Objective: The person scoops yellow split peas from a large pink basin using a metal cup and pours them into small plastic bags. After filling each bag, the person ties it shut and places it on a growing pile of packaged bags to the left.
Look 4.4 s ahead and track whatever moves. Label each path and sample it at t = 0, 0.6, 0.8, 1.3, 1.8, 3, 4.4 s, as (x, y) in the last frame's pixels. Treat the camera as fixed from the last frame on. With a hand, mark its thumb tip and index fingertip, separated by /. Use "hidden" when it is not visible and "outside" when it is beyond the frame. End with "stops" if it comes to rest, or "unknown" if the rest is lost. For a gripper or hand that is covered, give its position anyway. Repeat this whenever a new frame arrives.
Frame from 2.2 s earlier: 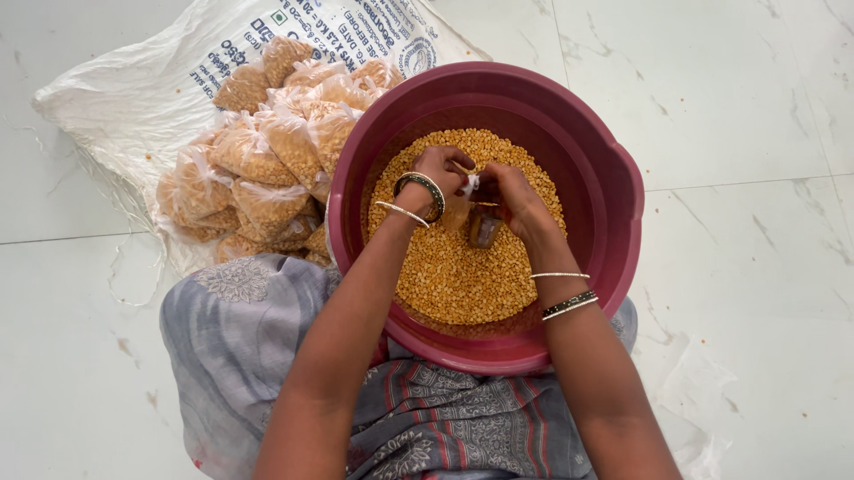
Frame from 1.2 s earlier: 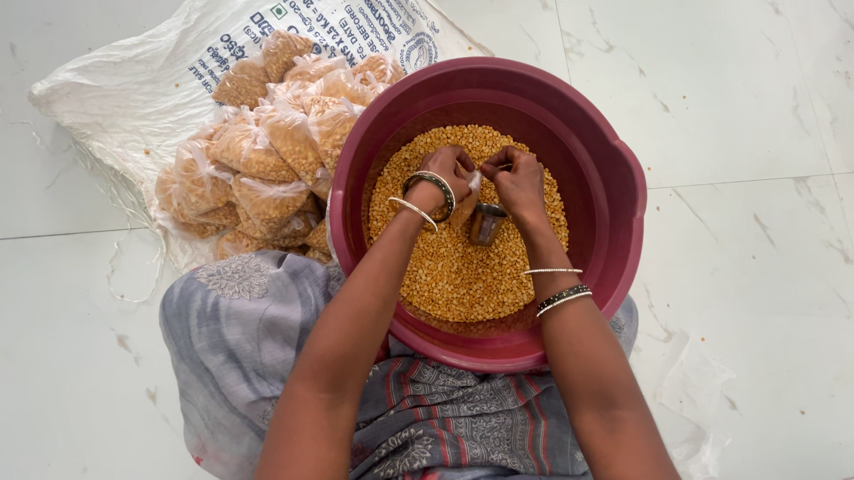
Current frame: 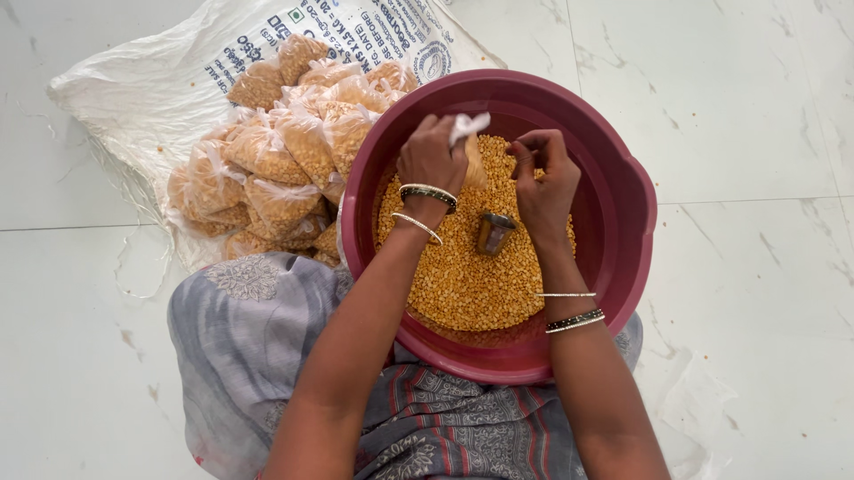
small clear plastic bag: (470, 153) (315, 110) (316, 118) stops
small clear plastic bag: hidden hidden hidden hidden (330, 233) (472, 124) (471, 171)
left hand: (462, 129)/(457, 117) (349, 101)/(323, 78) (367, 104)/(306, 79) (345, 141)/(346, 131) (355, 255)/(355, 244) (463, 144)/(444, 140) (447, 138)/(453, 143)
right hand: (515, 142)/(521, 145) (502, 146)/(506, 148) (499, 147)/(503, 150) (503, 148)/(507, 149) (504, 149)/(509, 149) (484, 156)/(489, 159) (509, 158)/(506, 151)

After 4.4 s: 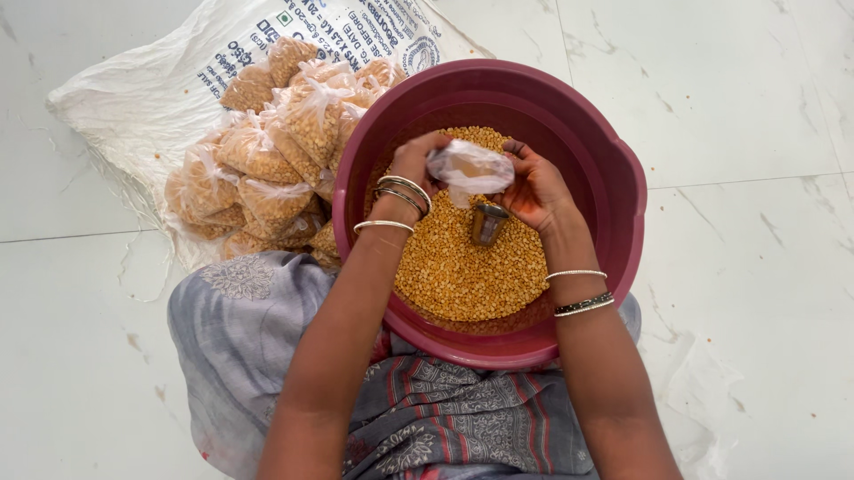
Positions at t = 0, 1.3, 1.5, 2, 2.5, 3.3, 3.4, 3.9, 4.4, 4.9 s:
small steel cup: (487, 224) (474, 221) (480, 205) (476, 198) (477, 176) (477, 180) (475, 183) (477, 180) (480, 217) (485, 219)
small clear plastic bag: (470, 168) (455, 158) (456, 157) (450, 171) (449, 170) (453, 190) (450, 204) (452, 219) (448, 191) (448, 191)
left hand: (445, 136)/(451, 141) (436, 125)/(441, 132) (439, 126)/(444, 133) (451, 149)/(452, 151) (447, 144)/(444, 143) (460, 149)/(463, 147) (458, 158)/(459, 156) (447, 170)/(449, 163) (444, 138)/(438, 136) (443, 139)/(436, 138)
right hand: (507, 154)/(504, 146) (482, 219)/(478, 210) (489, 203)/(487, 193) (480, 193)/(496, 191) (483, 199)/(488, 193) (472, 205)/(478, 152) (466, 207)/(477, 153) (463, 202)/(479, 166) (464, 234)/(484, 198) (468, 215)/(484, 215)

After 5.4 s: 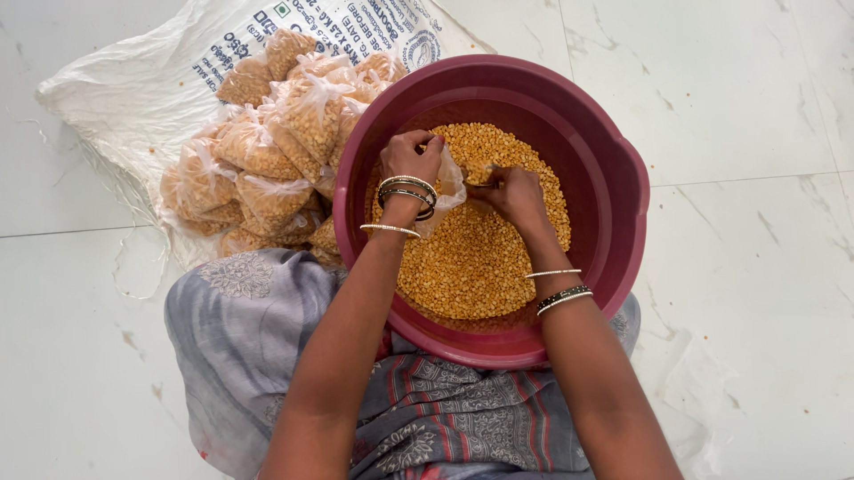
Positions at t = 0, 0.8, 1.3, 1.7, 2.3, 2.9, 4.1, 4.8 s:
small steel cup: (482, 181) (475, 161) (465, 168) (498, 167) (475, 231) stops
small clear plastic bag: (446, 188) (443, 195) (441, 203) (448, 198) (451, 201) (451, 183) (436, 206) (457, 186)
left hand: (440, 137)/(433, 138) (438, 138)/(436, 143) (437, 142)/(433, 143) (455, 160)/(441, 162) (451, 149)/(448, 150) (420, 137)/(428, 135) (434, 138)/(435, 149) (460, 147)/(458, 162)
right hand: (471, 192)/(485, 189) (467, 185)/(492, 131) (455, 198)/(459, 148) (493, 186)/(505, 149) (451, 206)/(459, 169) (455, 181)/(459, 168) (451, 233)/(448, 226) (466, 163)/(463, 162)

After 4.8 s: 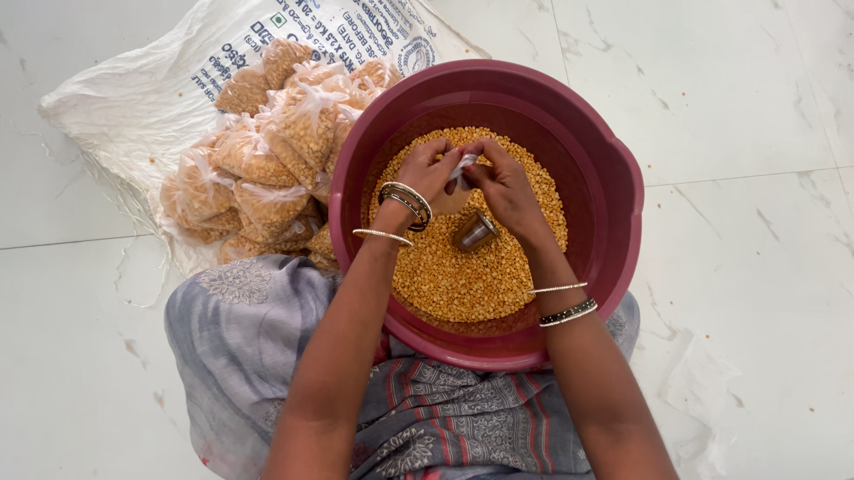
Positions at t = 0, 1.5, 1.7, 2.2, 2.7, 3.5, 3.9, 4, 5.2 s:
small clear plastic bag: (455, 188) (460, 195) (459, 198) (454, 201) (462, 208) (455, 191) (374, 99) (317, 100) (281, 136)
left hand: (459, 149)/(457, 164) (454, 166)/(450, 157) (449, 178)/(450, 161) (444, 173)/(450, 159) (452, 203)/(454, 187) (453, 176)/(446, 168) (368, 86)/(355, 83) (308, 76)/(296, 82) (379, 288)/(378, 285)
right hand: (464, 165)/(461, 164) (460, 181)/(463, 165) (461, 184)/(467, 167) (457, 181)/(464, 167) (488, 178)/(487, 177) (470, 157)/(479, 155) (496, 139)/(505, 142) (497, 140)/(506, 142) (486, 152)/(494, 152)

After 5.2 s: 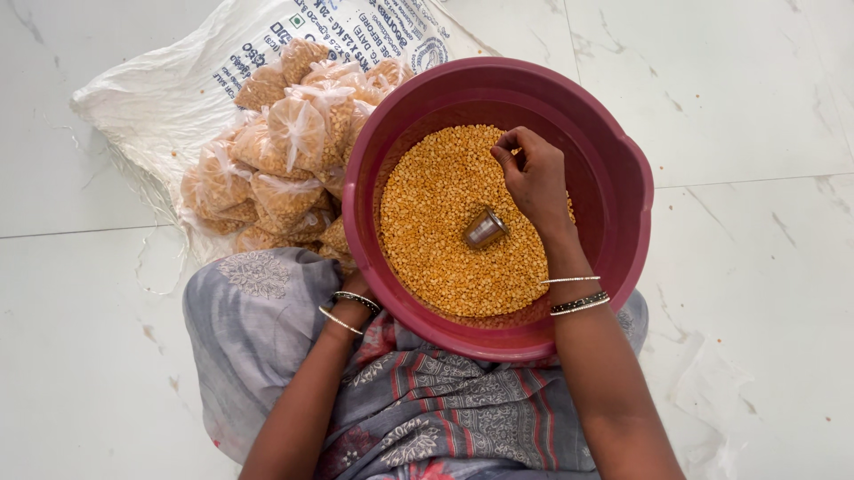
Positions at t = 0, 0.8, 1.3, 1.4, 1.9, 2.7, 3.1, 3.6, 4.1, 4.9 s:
small clear plastic bag: hidden (308, 198) (489, 136) (492, 130) (487, 124) (472, 121) (482, 115) (482, 151) (475, 147) (451, 144)
left hand: (387, 283)/(386, 280) (286, 190)/(286, 184) (475, 128)/(475, 128) (470, 124)/(467, 122) (494, 133)/(476, 137) (461, 125)/(452, 120) (462, 122)/(451, 124) (453, 121)/(459, 124) (464, 113)/(471, 119) (432, 102)/(439, 108)
right hand: (493, 148)/(501, 148) (489, 154)/(498, 152) (493, 146)/(515, 108) (500, 138)/(521, 112) (489, 143)/(510, 139) (492, 149)/(500, 144) (512, 137)/(517, 137) (525, 140)/(522, 137) (487, 151)/(484, 144) (483, 235)/(491, 234)

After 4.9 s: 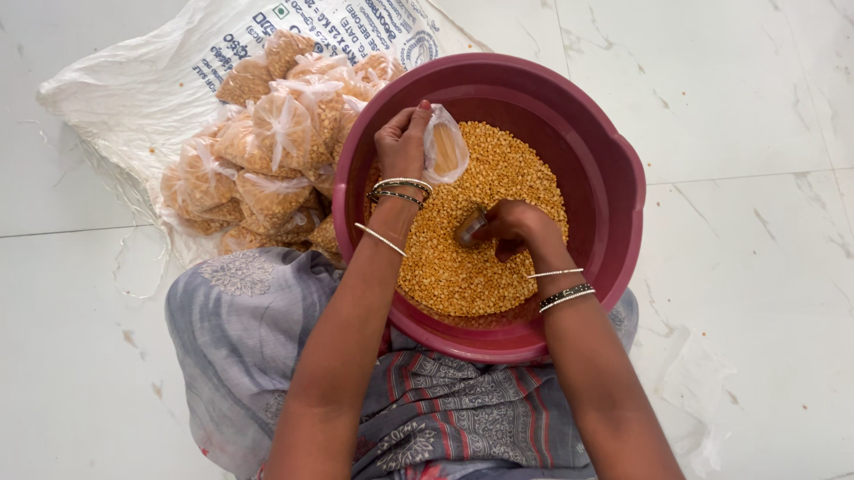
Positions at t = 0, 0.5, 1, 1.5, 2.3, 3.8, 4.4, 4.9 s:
small steel cup: (472, 228) (462, 231) (475, 193) (500, 134) (472, 179) (482, 249) (493, 203) (488, 181)
small clear plastic bag: (444, 145) (446, 148) (446, 144) (443, 140) (447, 193) (454, 174) stops
left hand: (425, 103)/(431, 109) (427, 106)/(435, 114) (428, 105)/(434, 109) (432, 113)/(431, 107) (454, 143)/(450, 143) (442, 132)/(439, 133) stops
right hand: (476, 236)/(483, 234) (457, 212)/(467, 215) (468, 189)/(480, 187) (496, 152)/(516, 143) (455, 203)/(472, 147) (462, 235)/(487, 245) (484, 197)/(503, 199) (484, 196)/(499, 195)

